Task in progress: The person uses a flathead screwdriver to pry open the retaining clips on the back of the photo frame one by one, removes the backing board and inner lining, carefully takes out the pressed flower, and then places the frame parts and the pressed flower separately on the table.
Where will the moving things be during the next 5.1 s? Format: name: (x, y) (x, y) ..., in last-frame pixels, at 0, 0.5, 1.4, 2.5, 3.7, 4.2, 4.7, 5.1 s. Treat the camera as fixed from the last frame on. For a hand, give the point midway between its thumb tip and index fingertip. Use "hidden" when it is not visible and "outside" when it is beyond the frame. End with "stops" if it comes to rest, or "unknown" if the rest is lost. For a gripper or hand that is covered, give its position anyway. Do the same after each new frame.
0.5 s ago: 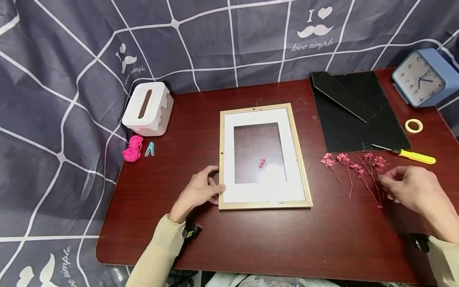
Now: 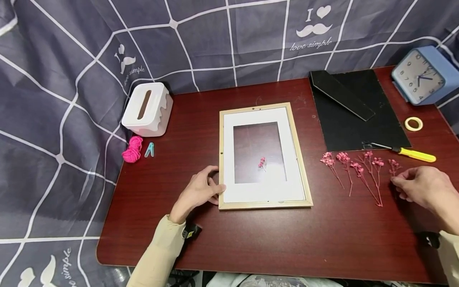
short pink pressed flower sprig: (263, 164) (263, 164) (263, 164) (262, 162) hidden hidden (411, 178) (411, 178)

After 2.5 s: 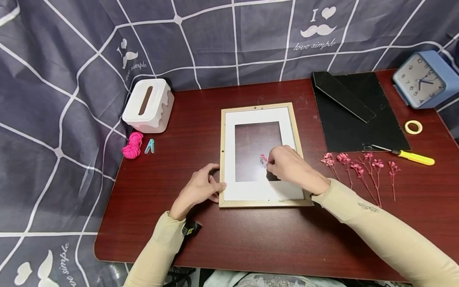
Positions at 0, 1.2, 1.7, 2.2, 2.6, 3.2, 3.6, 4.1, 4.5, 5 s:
short pink pressed flower sprig: (265, 161) hidden hidden (412, 179) stops
left hand: (226, 176) (226, 176) (226, 177) (226, 177) (226, 176) (237, 184) (240, 186) stops
right hand: (273, 169) (377, 179) unknown

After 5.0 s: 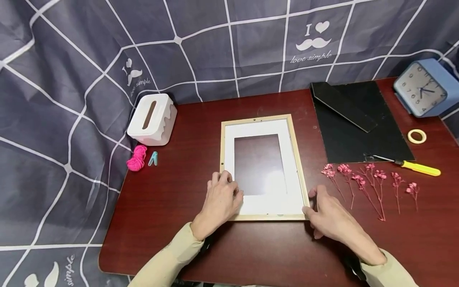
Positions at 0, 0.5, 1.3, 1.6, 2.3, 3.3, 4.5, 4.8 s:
white photo mat: (260, 167) (262, 164) (253, 150) (235, 144) (195, 133) (197, 140) stops
left hand: (241, 194) (238, 183) (224, 191) (201, 179) (166, 162) (170, 166) (185, 168) (213, 182)

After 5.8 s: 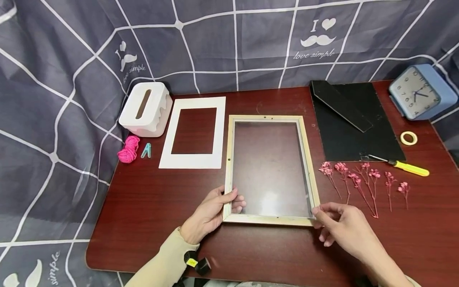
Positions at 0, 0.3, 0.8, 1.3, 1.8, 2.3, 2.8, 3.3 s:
clear plastic sheet: (270, 169) (272, 170) (303, 146) (308, 98) (278, 110) (271, 116) stops
wooden photo frame: (270, 170) (270, 170) (271, 176) (267, 204) stops
left hand: (240, 191) (241, 192) (238, 203) (227, 232) (224, 230) (224, 225) (225, 224) (226, 221)
right hand: (315, 211) (312, 207) (356, 192) (369, 110) (325, 82) (307, 86) (303, 92) (305, 89)

